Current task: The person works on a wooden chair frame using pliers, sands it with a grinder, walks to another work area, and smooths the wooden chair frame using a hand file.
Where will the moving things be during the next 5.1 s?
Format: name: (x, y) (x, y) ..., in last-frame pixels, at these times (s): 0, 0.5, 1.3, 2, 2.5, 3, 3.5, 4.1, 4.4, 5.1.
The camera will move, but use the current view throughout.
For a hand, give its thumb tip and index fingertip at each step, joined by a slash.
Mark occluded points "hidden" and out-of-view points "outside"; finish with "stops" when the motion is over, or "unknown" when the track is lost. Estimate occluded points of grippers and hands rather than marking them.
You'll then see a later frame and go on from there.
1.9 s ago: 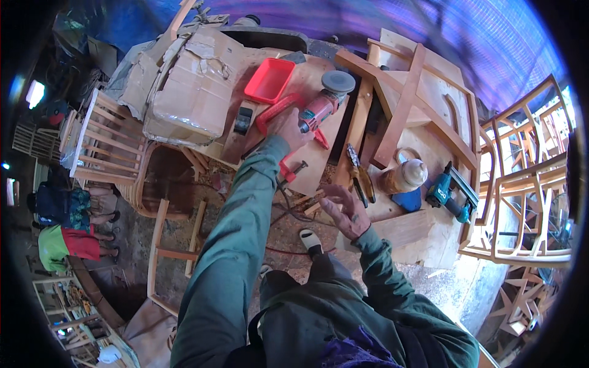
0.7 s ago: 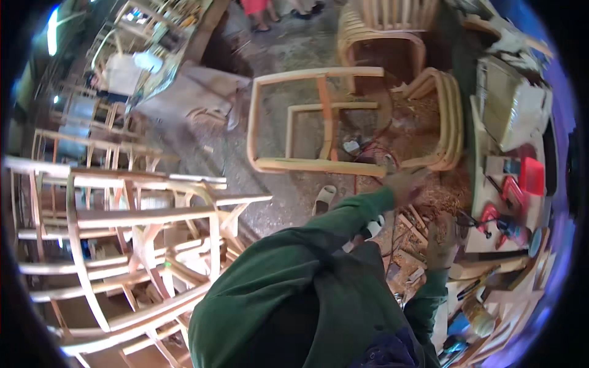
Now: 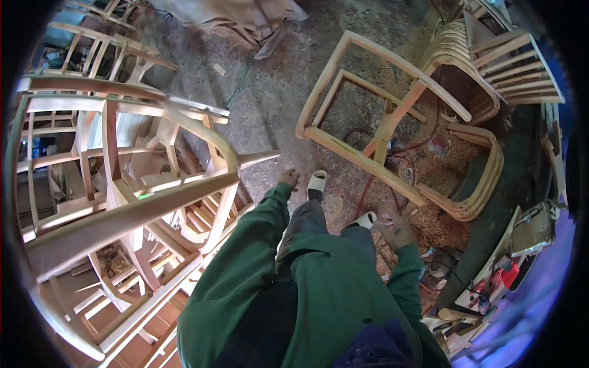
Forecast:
left hand: (298, 174)/(296, 170) (310, 142)/(299, 132) (335, 158)/(313, 156) (275, 199)/(260, 198) (248, 185)/(230, 178) (265, 191)/(263, 196) (254, 143)/(262, 149) (213, 96)/(220, 100) (193, 74)/(199, 77) (135, 48)/(139, 49)
right hand: (380, 223)/(384, 216) (360, 182)/(367, 161) (371, 181)/(372, 166) (368, 165)/(372, 162) (338, 139)/(339, 139) (329, 102)/(330, 103) (309, 54)/(313, 56) (220, 21)/(223, 24) (186, 9)/(189, 13) (147, 12)/(149, 14)

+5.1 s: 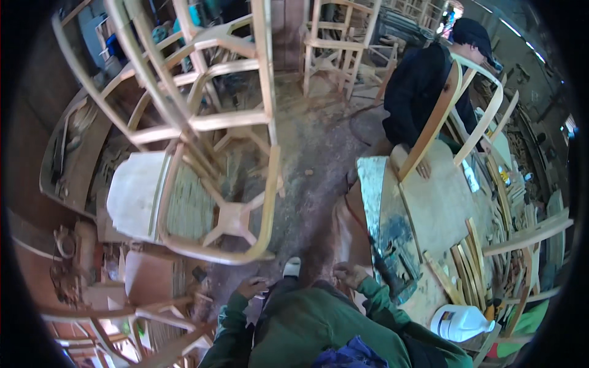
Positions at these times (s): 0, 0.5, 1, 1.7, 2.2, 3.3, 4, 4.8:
left hand: (263, 284)/(265, 282) (303, 182)/(299, 179) (300, 143)/(297, 144) (338, 106)/(336, 109) (382, 84)/(380, 86) (430, 63)/(427, 64) (439, 45)/(438, 46) (442, 46)/(440, 47)
right hand: (334, 278)/(333, 271) (359, 194)/(355, 195) (363, 128)/(361, 130) (374, 95)/(373, 99) (405, 83)/(404, 85) (444, 106)/(444, 108) (448, 86)/(447, 88) (452, 59)/(451, 60)

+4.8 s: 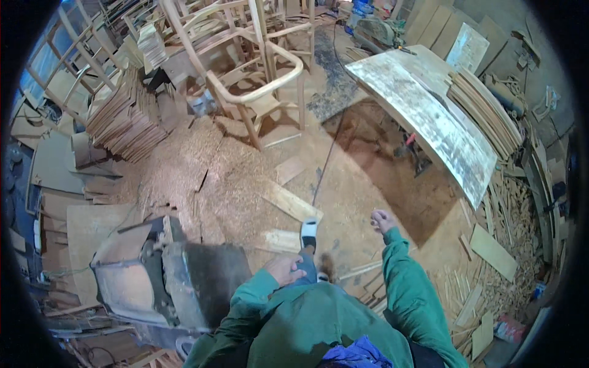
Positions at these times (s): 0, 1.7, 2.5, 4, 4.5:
left hand: (303, 275)/(299, 262) (327, 52)/(327, 54) (324, 39)/(323, 43) (316, 18)/(315, 21) (329, 6)/(329, 7)
right hand: (375, 213)/(371, 218) (356, 72)/(353, 74) (382, 51)/(381, 52) (353, 14)/(353, 17) (353, 12)/(353, 14)

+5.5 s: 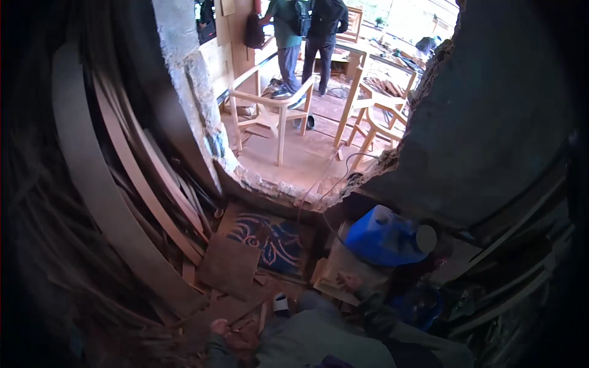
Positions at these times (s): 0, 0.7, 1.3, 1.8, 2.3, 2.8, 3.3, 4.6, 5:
left hand: (224, 319)/(225, 319) (245, 197)/(243, 196) (221, 182)/(221, 184) (264, 140)/(263, 136) (280, 107)/(281, 103) (287, 102)/(286, 101) (315, 92)/(315, 90) (336, 82)/(338, 83) (336, 80)/(336, 83)
right hand: (339, 274)/(336, 279) (339, 173)/(337, 174) (347, 153)/(346, 156) (350, 149)/(349, 151) (360, 76)/(368, 72) (360, 79)/(365, 76) (357, 73)/(360, 75) (356, 78)/(360, 83) (353, 78)/(356, 85)

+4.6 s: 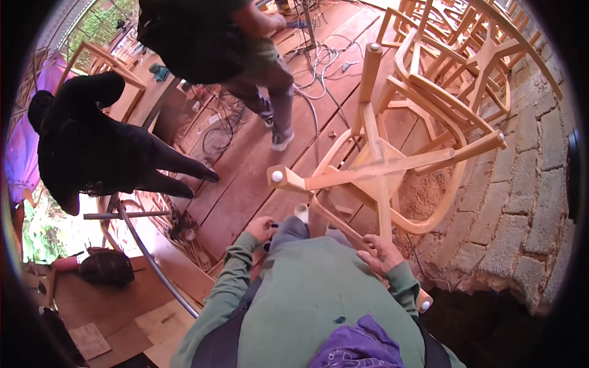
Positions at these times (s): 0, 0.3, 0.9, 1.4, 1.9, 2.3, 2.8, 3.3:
left hand: (276, 231)/(273, 222) (256, 215)/(254, 209) (223, 162)/(224, 157) (239, 136)/(241, 131) (255, 104)/(257, 103) (248, 85)/(249, 84) (263, 81)/(260, 84) (275, 89)/(278, 93)
right hand: (360, 255)/(365, 241) (331, 239)/(340, 230) (258, 178)/(270, 181) (273, 157)/(277, 164) (294, 113)/(288, 124) (299, 61)/(304, 64) (338, 19)/(340, 20) outside

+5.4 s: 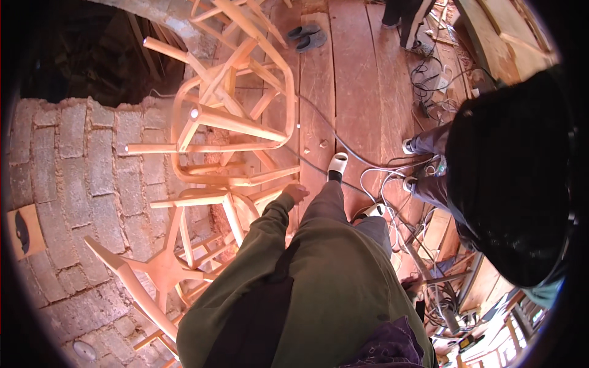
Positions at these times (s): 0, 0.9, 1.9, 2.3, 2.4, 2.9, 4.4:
wooden chair frame with white foot pads: (217, 90) (217, 90) (225, 98) stops
long metal hand file: (416, 260) (379, 144) (293, 117) (286, 130) (290, 132) (277, 123) (308, 128)
left hand: (309, 194)/(308, 194) (196, 127)/(196, 120) (240, 116)/(222, 115) (247, 119)/(229, 118) (247, 118)/(229, 118) (244, 113)/(226, 114) (248, 119)/(231, 120)
right hand: (418, 279)/(412, 281) (394, 173)/(398, 182) (318, 129)/(313, 123) (312, 143)/(306, 134) (317, 145)/(310, 138) (303, 137)/(297, 132) (331, 142)/(335, 139)

